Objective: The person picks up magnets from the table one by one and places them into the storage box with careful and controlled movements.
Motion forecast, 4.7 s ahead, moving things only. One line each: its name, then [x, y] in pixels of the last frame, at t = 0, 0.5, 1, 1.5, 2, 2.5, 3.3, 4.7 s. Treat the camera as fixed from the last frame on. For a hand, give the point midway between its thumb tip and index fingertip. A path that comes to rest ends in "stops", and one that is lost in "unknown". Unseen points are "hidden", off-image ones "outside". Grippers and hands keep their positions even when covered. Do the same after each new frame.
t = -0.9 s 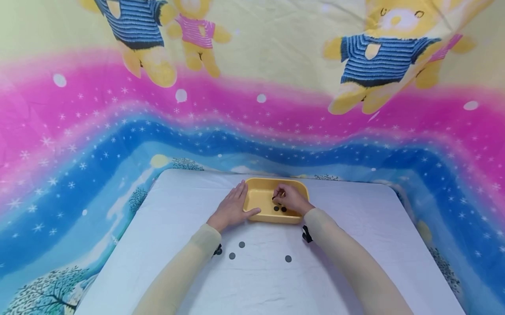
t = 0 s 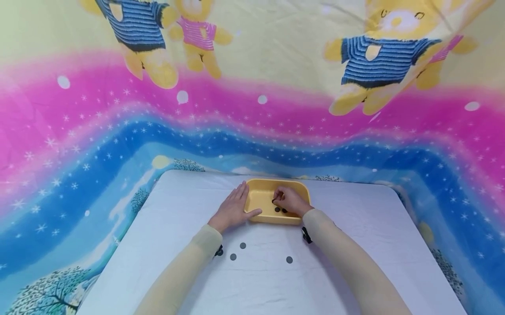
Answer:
right hand: [277, 202] [276, 198] [280, 202] [283, 210] [289, 225] [292, 249] [295, 261] [291, 263]

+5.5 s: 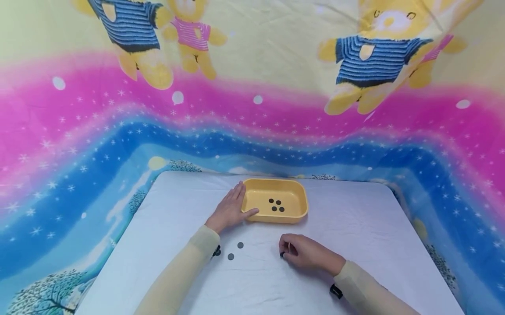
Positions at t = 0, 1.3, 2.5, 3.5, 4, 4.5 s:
small round black magnet: [282, 255] [282, 203] stops
right hand: [285, 254] [285, 205] [286, 203] [287, 200] [294, 194] [298, 198]

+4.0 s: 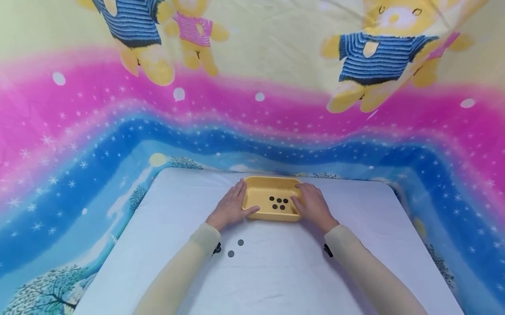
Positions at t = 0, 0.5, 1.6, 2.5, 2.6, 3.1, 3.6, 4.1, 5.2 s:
small round black magnet: [218, 250] [218, 250] [218, 250] [218, 250] [218, 250] [218, 250] [218, 250] [219, 250] [231, 236]
left hand: [253, 195] [253, 196] [241, 199] [226, 241] [226, 243] [224, 250] [223, 251] [222, 252] [234, 239]

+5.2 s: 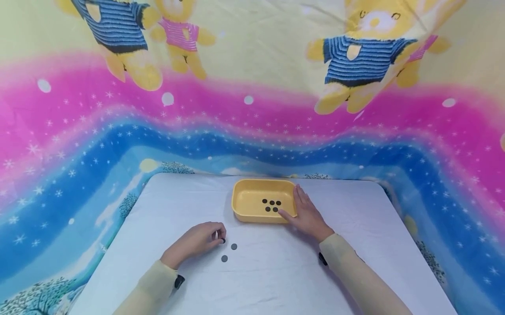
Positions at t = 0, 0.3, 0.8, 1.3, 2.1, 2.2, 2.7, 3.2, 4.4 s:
small round black magnet: [223, 240] [228, 228] [239, 212] [251, 203] [259, 204] [260, 205] [259, 207] stops
left hand: [225, 242] [231, 229] [243, 213] [254, 205] [261, 205] [262, 205] [262, 207] [261, 207] [260, 203]

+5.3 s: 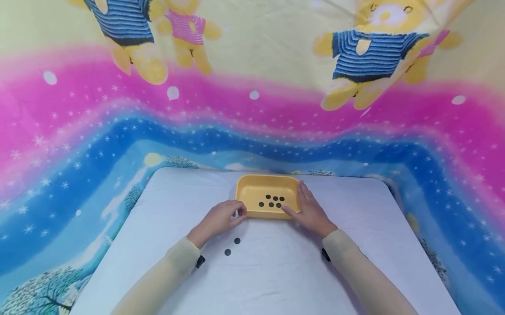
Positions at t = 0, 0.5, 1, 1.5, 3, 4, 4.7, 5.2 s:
small round black magnet: [237, 241] [237, 241] [237, 241] [237, 240] [242, 231] [257, 200] [262, 193] [266, 196]
left hand: [248, 218] [243, 233] [241, 241] [241, 244] [245, 232] [258, 201] [265, 194] [269, 197]

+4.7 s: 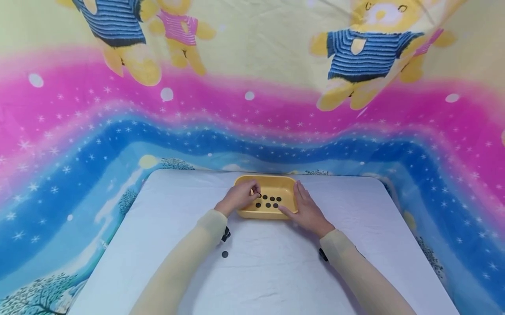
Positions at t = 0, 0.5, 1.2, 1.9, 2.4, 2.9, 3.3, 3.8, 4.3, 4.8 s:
left hand: [262, 196] [266, 198] [265, 200] [265, 199] [263, 195] [247, 201] [236, 214] [231, 235] [229, 253] [228, 256]

